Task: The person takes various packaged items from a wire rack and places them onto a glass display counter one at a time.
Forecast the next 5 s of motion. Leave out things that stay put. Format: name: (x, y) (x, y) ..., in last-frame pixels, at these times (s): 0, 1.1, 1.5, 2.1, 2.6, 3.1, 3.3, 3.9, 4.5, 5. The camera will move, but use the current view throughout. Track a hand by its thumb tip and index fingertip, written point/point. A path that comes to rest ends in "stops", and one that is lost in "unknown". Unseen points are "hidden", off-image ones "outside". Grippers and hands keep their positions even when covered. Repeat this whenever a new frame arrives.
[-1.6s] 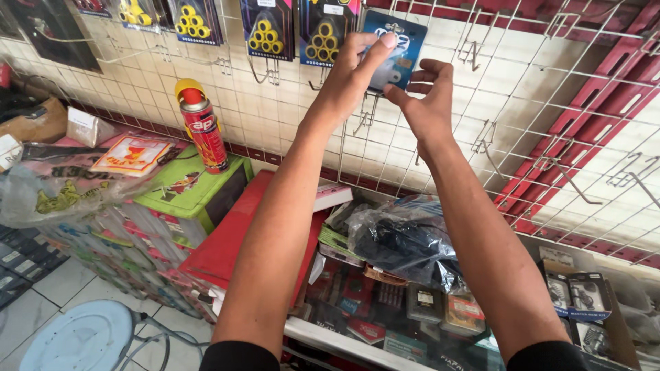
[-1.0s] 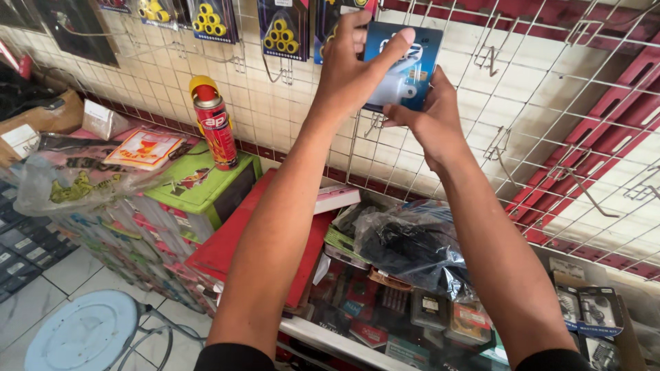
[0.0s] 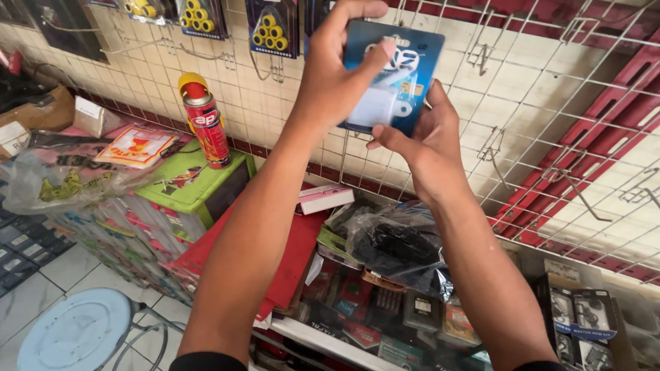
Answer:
blue KNZ blister pack: (390, 78) (292, 244) (252, 298) outside outside outside outside outside outside hidden
left hand: (393, 45)/(384, 12) (286, 268)/(282, 248) (250, 323)/(214, 281) outside outside outside outside unknown
right hand: (374, 130)/(396, 79) (294, 267)/(299, 243) (261, 313)/(262, 291) outside outside outside outside outside outside unknown

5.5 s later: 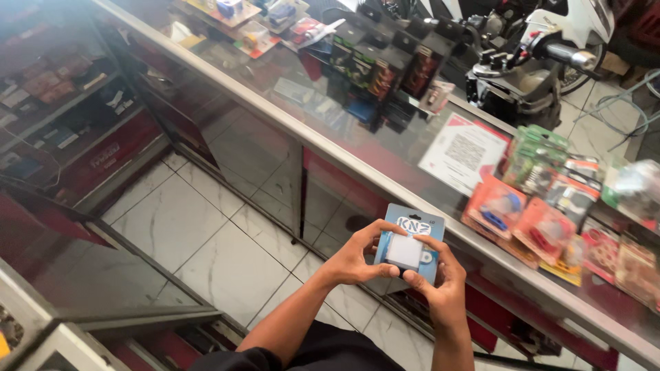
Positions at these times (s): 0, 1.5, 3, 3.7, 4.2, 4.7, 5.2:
blue KNZ blister pack: (409, 243) (174, 124) (232, 40) (268, 49) (274, 51) stops
left hand: (397, 273)/(401, 236) (163, 128)/(160, 121) (216, 33)/(219, 12) (241, 64)/(248, 34) (234, 50)/(241, 33) stops
right hand: (403, 273)/(415, 240) (171, 131)/(169, 120) (227, 41)/(233, 33) (245, 51)/(262, 31) (253, 56)/(272, 35) (256, 54)/(275, 35) (258, 51)/(274, 30)

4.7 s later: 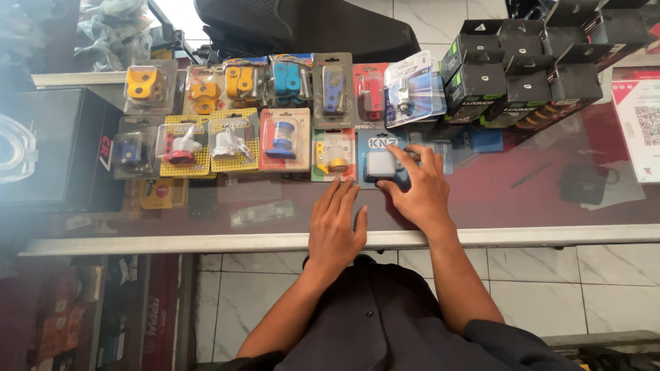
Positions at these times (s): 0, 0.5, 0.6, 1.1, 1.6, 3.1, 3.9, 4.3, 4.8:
blue KNZ blister pack: (381, 158) (380, 155) (379, 154) (383, 155) (396, 160) hidden hidden hidden hidden
left hand: (363, 209)/(356, 188) (367, 212)/(358, 187) (367, 212)/(358, 187) (375, 216)/(368, 192) (385, 222)/(386, 209) outside outside outside outside
right hand: (378, 186)/(388, 147) (378, 182)/(387, 144) (378, 181)/(386, 144) (387, 172)/(402, 146) (465, 224)/(462, 223) outside outside outside outside

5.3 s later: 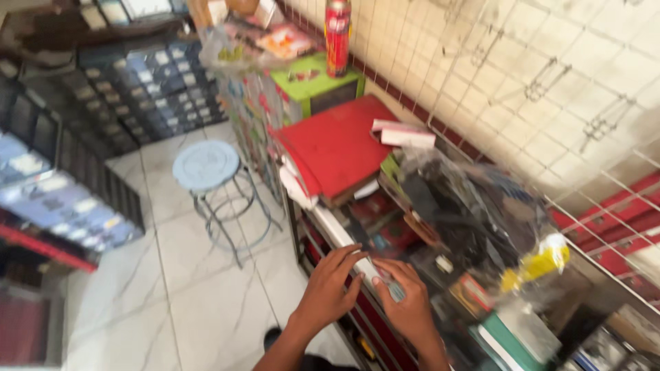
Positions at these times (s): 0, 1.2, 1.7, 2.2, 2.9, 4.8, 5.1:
left hand: (361, 275)/(364, 253) (275, 183)/(280, 169) (317, 156)/(323, 146) (342, 76)/(351, 56) unknown
right hand: (375, 278)/(375, 261) (331, 165)/(334, 153) (372, 145)/(377, 132) (405, 101)/(413, 83) outside outside outside

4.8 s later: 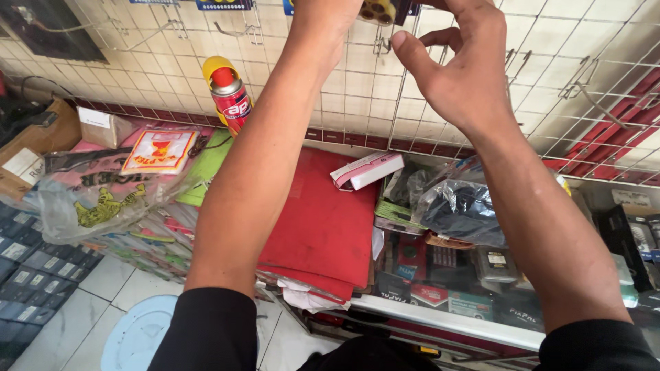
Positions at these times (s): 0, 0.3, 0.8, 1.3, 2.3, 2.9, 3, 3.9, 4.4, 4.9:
dark pack of yellow rollers: (385, 9) (380, 10) (365, 8) (369, 165) (349, 301) outside outside outside outside outside
right hand: (399, 34)/outside (397, 38)/outside (390, 47)/outside (383, 188)/(415, 127) (365, 305)/(349, 260) outside outside outside outside outside

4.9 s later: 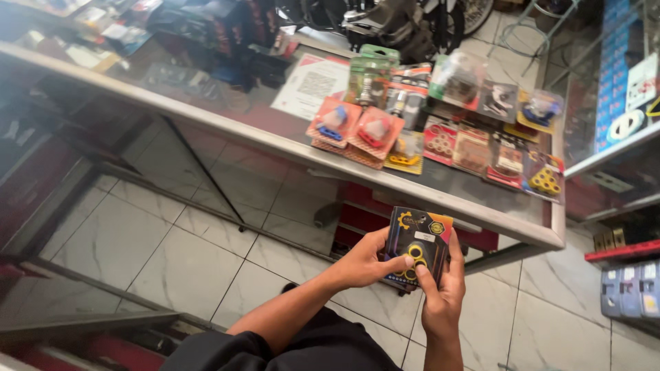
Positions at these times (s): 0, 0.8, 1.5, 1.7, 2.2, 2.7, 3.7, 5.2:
dark pack of yellow rollers: (418, 248) (299, 209) (174, 180) (142, 177) (105, 171) (84, 132) (82, 49) (132, 30)
left hand: (411, 261)/(416, 245) (291, 218)/(299, 212) (166, 193)/(176, 188) (136, 192)/(147, 188) (100, 185)/(110, 181) (78, 145)/(86, 142) (72, 64)/(65, 35) (85, 39)/(90, 24)
right hand: (421, 267)/(450, 229) (308, 222)/(316, 201) (184, 187)/(189, 168) (151, 183)/(155, 163) (112, 178)/(115, 158) (92, 143)/(94, 120) (92, 66)/(105, 31) (124, 50)/(133, 23)

